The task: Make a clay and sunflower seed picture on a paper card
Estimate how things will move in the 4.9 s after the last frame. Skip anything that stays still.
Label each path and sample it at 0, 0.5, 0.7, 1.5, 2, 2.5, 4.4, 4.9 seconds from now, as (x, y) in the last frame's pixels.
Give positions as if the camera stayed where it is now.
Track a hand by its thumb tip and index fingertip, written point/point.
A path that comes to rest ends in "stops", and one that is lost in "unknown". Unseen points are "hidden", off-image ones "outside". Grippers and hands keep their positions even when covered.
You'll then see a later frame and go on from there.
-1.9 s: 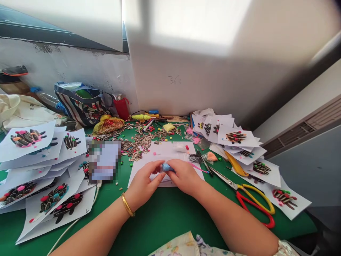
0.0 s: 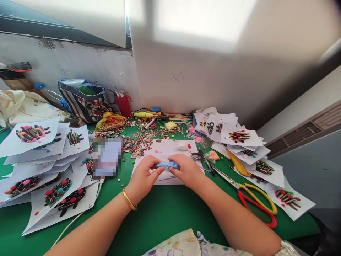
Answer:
blue clay lump in plastic wrap: (170, 165) (170, 166) (176, 161) (178, 160) (174, 162) (183, 150) (187, 150) (187, 150)
small piece of blue clay: hidden hidden (154, 158) (146, 161) (157, 162) (153, 160) hidden hidden
left hand: (163, 167)/(162, 167) (164, 167)/(164, 165) (158, 159)/(158, 156) (152, 156)/(155, 151) (162, 163)/(161, 154) (155, 156)/(157, 152) (148, 155)/(167, 153) unknown
right hand: (169, 168)/(167, 162) (167, 170)/(167, 165) (170, 166)/(170, 159) (171, 162)/(171, 157) (172, 166)/(168, 161) (184, 153)/(182, 149) (145, 218)/(137, 182) (145, 227)/(135, 187)

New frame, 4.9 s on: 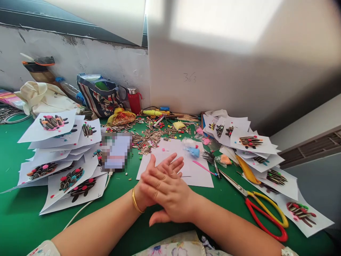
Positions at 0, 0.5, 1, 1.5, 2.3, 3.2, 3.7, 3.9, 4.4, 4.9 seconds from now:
small piece of blue clay: hidden hidden (171, 169) (172, 162) (181, 167) (178, 167) (179, 168) (179, 170) (178, 167) (179, 167)
right hand: (152, 220)/(144, 181) (156, 199)/(151, 169) (171, 175)/(168, 162) (175, 173)/(173, 153) (182, 170)/(183, 174) (180, 172)/(176, 172) (180, 172)/(176, 172) (181, 173)/(180, 175) (181, 172)/(182, 175) (181, 171)/(182, 177)

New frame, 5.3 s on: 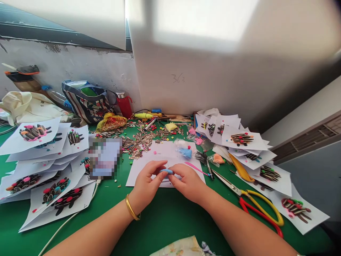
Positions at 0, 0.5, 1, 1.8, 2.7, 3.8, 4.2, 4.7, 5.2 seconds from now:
small piece of blue clay: (166, 172) (168, 171) (167, 174) (167, 175) (169, 173) (168, 174) (170, 179) (169, 175) (171, 176)
right hand: (169, 177)/(169, 181) (170, 175)/(175, 181) (171, 176)/(177, 182) (171, 175)/(179, 181) (171, 174)/(177, 180) (170, 174)/(173, 180) (172, 173)/(176, 180) (169, 175)/(174, 181) (171, 172)/(173, 178)

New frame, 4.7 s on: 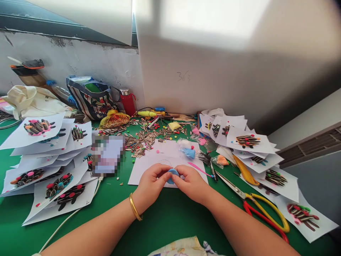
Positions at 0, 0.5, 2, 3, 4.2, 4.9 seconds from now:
right hand: (172, 175)/(178, 181) (174, 171)/(176, 178) (173, 175)/(171, 175) (173, 174)/(172, 173) (173, 176)/(171, 175) (174, 172)/(172, 171)

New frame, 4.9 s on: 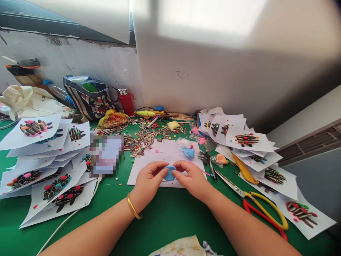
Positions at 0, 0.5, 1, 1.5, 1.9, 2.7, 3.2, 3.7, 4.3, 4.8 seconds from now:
right hand: (173, 172)/(171, 171) (173, 173)/(171, 174) (173, 173)/(170, 172) (174, 170)/(171, 171) (172, 174)/(170, 174) (173, 174)/(172, 175) (172, 175)/(170, 176) (172, 177)/(171, 176) (172, 177)/(172, 178) (173, 174)/(173, 176)

